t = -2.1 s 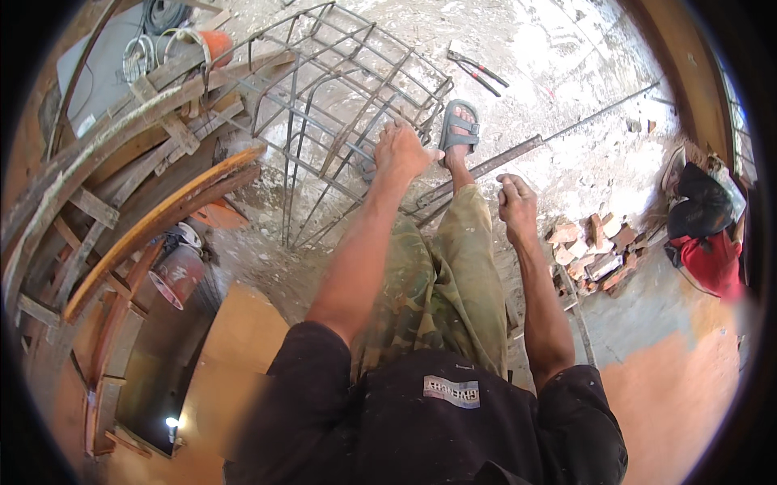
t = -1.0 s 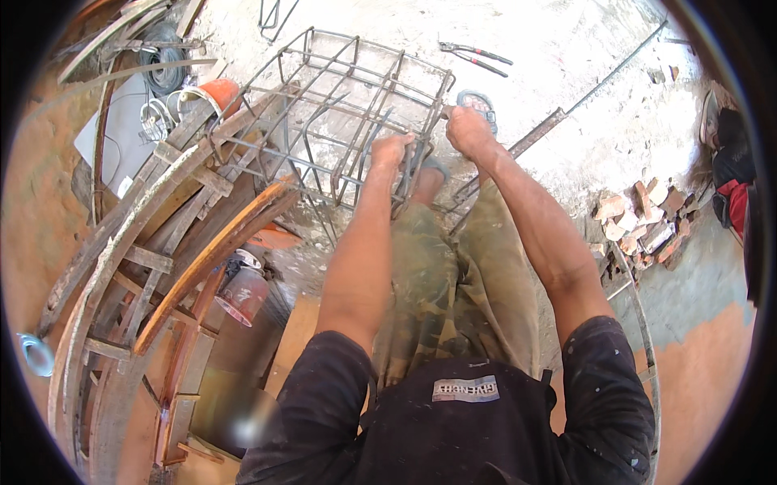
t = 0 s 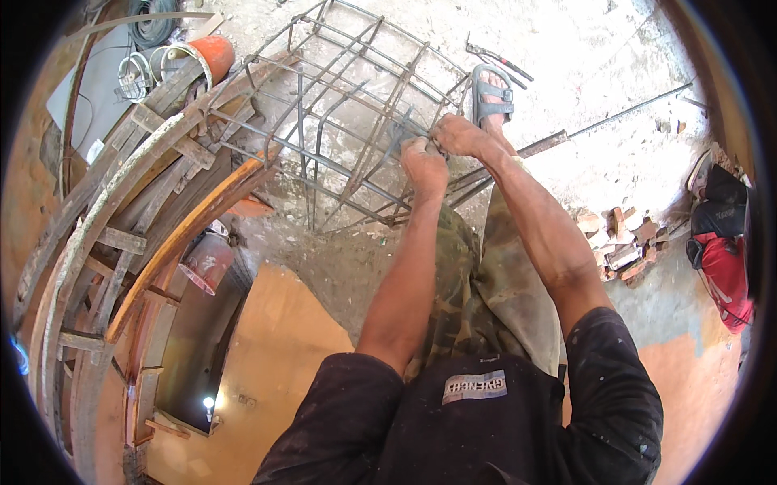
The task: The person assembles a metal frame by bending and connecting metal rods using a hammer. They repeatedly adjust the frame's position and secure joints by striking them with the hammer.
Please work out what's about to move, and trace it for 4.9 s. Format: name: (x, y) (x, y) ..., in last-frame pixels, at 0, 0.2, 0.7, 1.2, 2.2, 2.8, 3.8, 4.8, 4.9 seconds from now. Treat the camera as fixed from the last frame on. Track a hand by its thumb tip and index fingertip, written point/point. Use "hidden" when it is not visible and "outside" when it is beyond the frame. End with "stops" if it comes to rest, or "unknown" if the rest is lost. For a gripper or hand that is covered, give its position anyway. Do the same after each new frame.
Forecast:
rebar cage frame: (346, 115) (347, 114) (349, 114) (351, 114) (354, 126) (359, 126) (379, 135) (381, 140) (378, 141)
long pincers with red and black handles: (498, 62) (498, 62) (498, 62) (498, 62) (491, 57) (568, 73) (481, 108) (466, 130) (468, 128)
right hand: (432, 139)/(442, 139) (431, 135)/(439, 135) (446, 132)/(446, 136) (448, 150)/(445, 135) (500, 68)/(504, 55) (599, 83)/(601, 84) (526, 111)/(497, 103) (494, 127)/(486, 120) (495, 126)/(491, 118)

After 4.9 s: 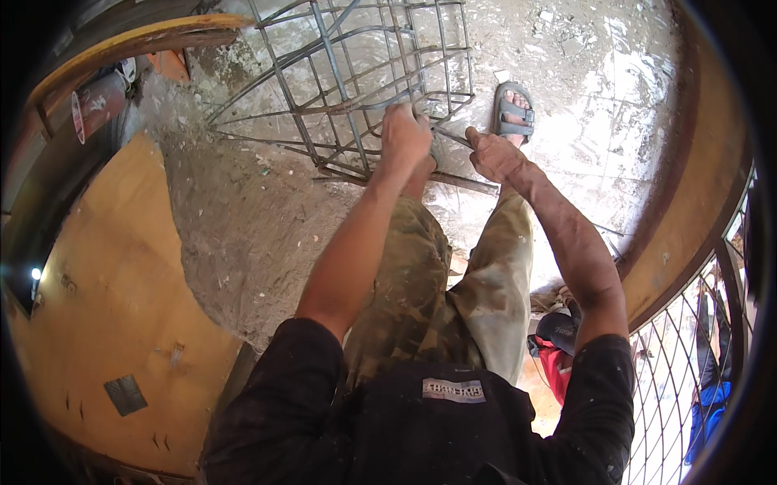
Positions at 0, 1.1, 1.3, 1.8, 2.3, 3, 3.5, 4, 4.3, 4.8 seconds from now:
long pincers with red and black handles: (455, 137) (474, 154) (455, 174) (473, 153) (430, 179) (451, 169) (480, 153) (482, 148) (473, 152) (467, 152)
left hand: (422, 116)/(410, 109) (463, 120)/(469, 128) (450, 133)/(466, 136) (464, 122)/(467, 131) (443, 136)/(444, 145) (452, 128)/(453, 143) (463, 116)/(473, 128) (461, 108)/(467, 121) (448, 119)/(460, 131) (451, 115)/(469, 122)
right hand: (476, 153)/(476, 144) (493, 182)/(497, 186) (470, 196)/(471, 207) (493, 182)/(494, 164) (422, 202)/(425, 201) (453, 200)/(469, 193) (503, 177)/(510, 169) (506, 167)/(514, 155) (496, 182)/(503, 175) (489, 187)/(494, 193)

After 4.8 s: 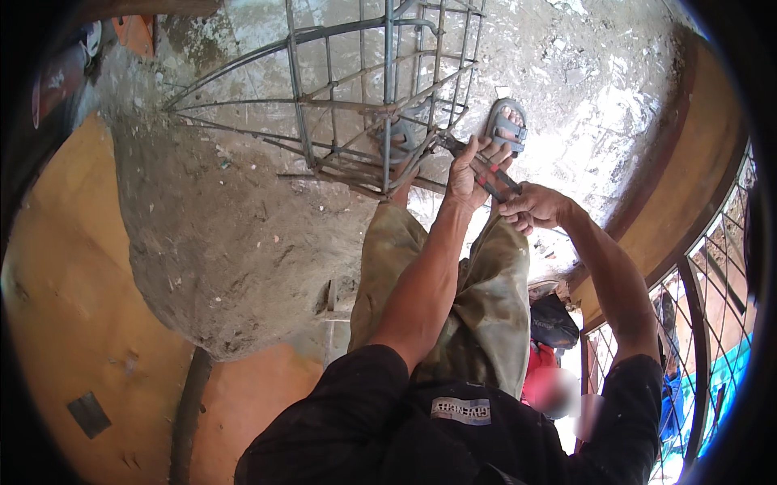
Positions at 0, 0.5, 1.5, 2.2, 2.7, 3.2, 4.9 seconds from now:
long pincers with red and black handles: (483, 172) (477, 163) (461, 179) (457, 176) (504, 154) (576, 82) (507, 24)
left hand: (469, 132)/(486, 141) (467, 132)/(475, 143) (452, 133)/(462, 148) (478, 135)/(477, 147) (524, 142)/(525, 154) (452, 126)/(465, 128) (632, 158)/(626, 154)
right hand: (502, 208)/(506, 214) (506, 201)/(507, 197) (492, 204)/(497, 204) (486, 216)/(492, 198) (548, 219)/(553, 172) (576, 128)/(602, 100) (658, 148)/(656, 161)

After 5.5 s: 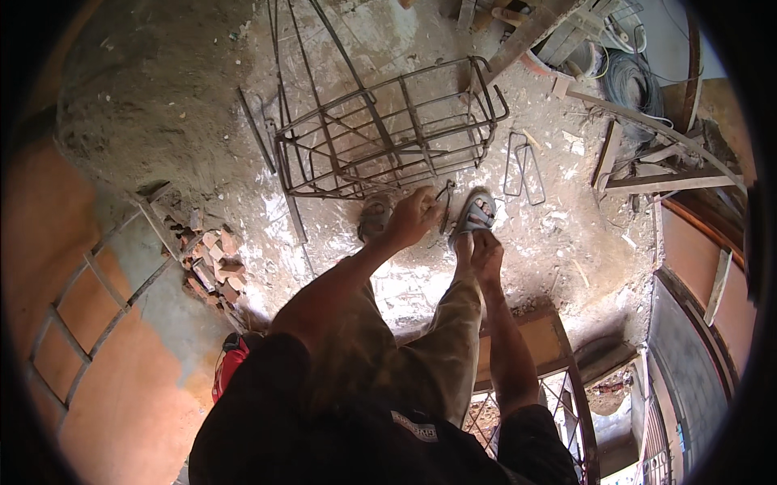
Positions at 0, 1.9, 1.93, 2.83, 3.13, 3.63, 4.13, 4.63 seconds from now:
rebar cage frame: (382, 133) (391, 137) (393, 137) (391, 149) (401, 135) (402, 130) (392, 133) (392, 135)
long pincers with red and black handles: (446, 200) (446, 200) (446, 200) hidden hidden (502, 305) (473, 264) (469, 189)
left hand: (438, 214)/(431, 186) (436, 195)/(438, 202) (430, 198)/(433, 204) (434, 172)/(449, 166) (438, 168)/(451, 160) (441, 167)/(448, 167) (445, 170)/(445, 169) (450, 171)/(448, 169)
right hand: (478, 234)/(472, 236) (452, 160)/(452, 171) (452, 160)/(451, 171) (442, 204)/(453, 195) (460, 213)/(463, 213) (526, 293)/(521, 298) (466, 275)/(464, 271) (478, 216)/(471, 203)

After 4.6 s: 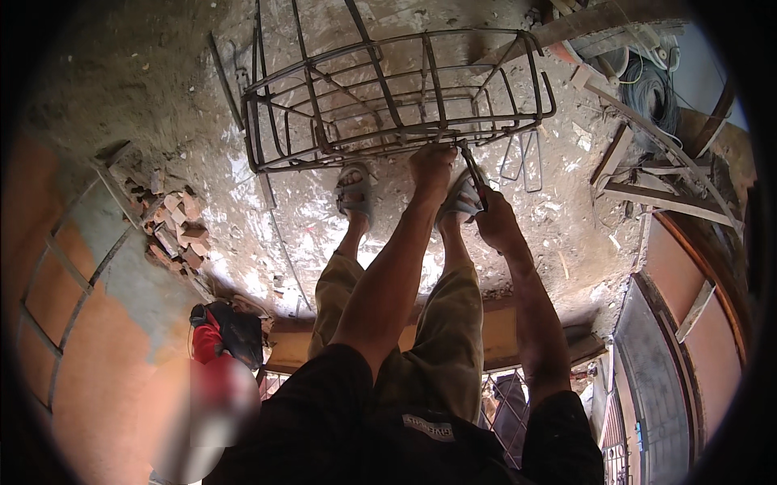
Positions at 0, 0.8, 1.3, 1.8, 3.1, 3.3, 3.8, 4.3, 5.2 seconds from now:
rebar cage frame: (391, 99) (394, 106) (394, 106) (394, 106) (394, 106) (394, 106) (394, 106) (401, 107) (408, 96)
long pincers with red and black handles: (476, 177) (454, 191) (467, 183) (452, 192) (457, 195) (462, 193) (464, 191) (486, 246) (462, 263)
left hand: (453, 151)/(451, 148) (465, 178)/(468, 174) (469, 164)/(469, 174) (469, 175)/(467, 188) (468, 171)/(475, 183) (474, 166)/(474, 182) (481, 174)/(469, 182) (453, 173)/(445, 150) (443, 147)/(428, 127)
right hand: (482, 209)/(475, 193) (452, 208)/(443, 203) (468, 222)/(477, 218) (444, 232)/(444, 222) (461, 223)/(461, 224) (463, 230)/(474, 212) (462, 222)/(464, 228) (477, 275)/(467, 264) (447, 296)/(438, 288)

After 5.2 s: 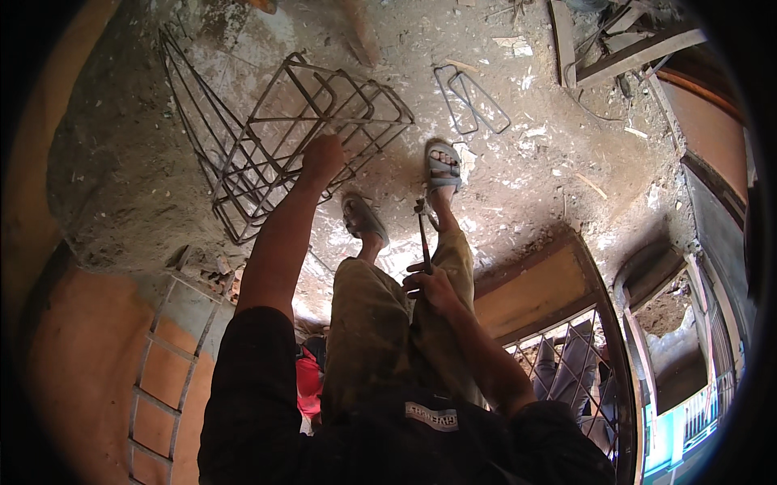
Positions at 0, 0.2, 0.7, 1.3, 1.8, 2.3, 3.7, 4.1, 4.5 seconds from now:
rebar cage frame: (303, 139) (299, 142) (288, 163) stops
long pincers with red and black handles: (425, 240) (422, 239) (388, 244) (298, 260) stops
bunch of thin tie wires: hidden hidden hidden (208, 163) (208, 163) hidden (206, 210) (208, 222) (218, 229)
left hand: (353, 156)/(333, 149) (348, 149)/(335, 145) (383, 191)/(362, 164) (337, 302)/(333, 301) (272, 261)/(273, 261) (240, 171)/(239, 168) (220, 205)/(212, 199) (222, 216)/(215, 209) (230, 220)/(225, 213)
right hand: (413, 276)/(409, 271) (416, 275)/(412, 271) (441, 249)/(437, 247) (471, 230)/(493, 216) (256, 213)/(254, 200) (245, 221)/(259, 203) (204, 215)/(209, 206) (205, 221)/(207, 218) (207, 240)/(212, 250)

